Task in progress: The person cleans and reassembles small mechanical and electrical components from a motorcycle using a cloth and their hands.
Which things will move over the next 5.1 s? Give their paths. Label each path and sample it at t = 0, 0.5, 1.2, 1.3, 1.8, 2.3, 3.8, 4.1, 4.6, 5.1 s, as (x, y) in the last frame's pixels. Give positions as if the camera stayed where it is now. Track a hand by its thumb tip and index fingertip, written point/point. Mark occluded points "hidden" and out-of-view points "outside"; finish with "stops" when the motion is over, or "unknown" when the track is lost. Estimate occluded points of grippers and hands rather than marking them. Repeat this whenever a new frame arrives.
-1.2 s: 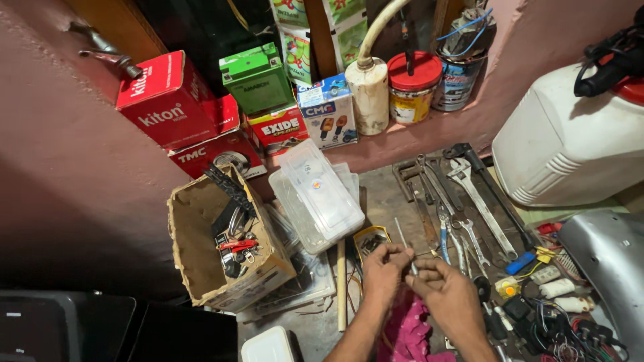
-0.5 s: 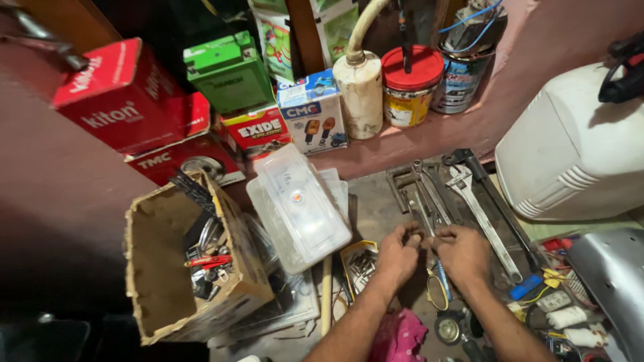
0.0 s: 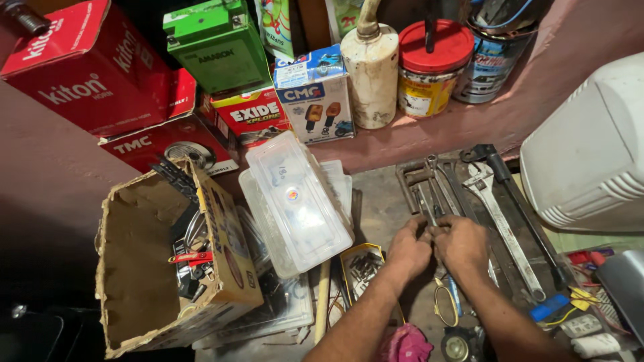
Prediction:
dark metal rod with ring end: hidden hidden hidden hidden hidden hidden hidden (279, 358) outside outside
left hand: (429, 231)/(424, 217) (426, 233)/(420, 217) (324, 326)/(318, 313) (307, 330)/(304, 326) (299, 344)/(302, 331) (306, 350)/(301, 328) (286, 360)/(294, 345) (283, 359)/(292, 345) outside/(296, 349) outside
right hand: (433, 229)/(440, 222) (432, 230)/(439, 222) (347, 313)/(352, 300) (339, 323)/(341, 309) (346, 332)/(350, 317) outside/(315, 348) outside outside outside outside

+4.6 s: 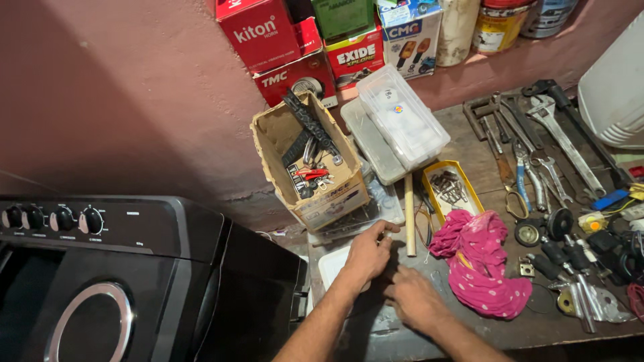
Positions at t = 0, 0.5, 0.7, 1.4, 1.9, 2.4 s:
pink dotted cloth: (479, 263) (479, 263) (472, 264) (468, 228) (448, 215) (464, 226)
dark metal rod with ring end: (381, 238) (414, 254) (398, 246) (405, 229) (416, 209) (428, 187)
left hand: (390, 238)/(395, 229) (416, 266)/(410, 263) (415, 249)/(410, 247) (420, 222)/(428, 226) (436, 238)/(438, 241) (426, 201)/(443, 199)
right hand: (387, 305)/(384, 297) (432, 254)/(429, 240) (442, 249)/(455, 206) (476, 207)/(495, 184) (455, 188)/(470, 178) (468, 197)/(474, 183)

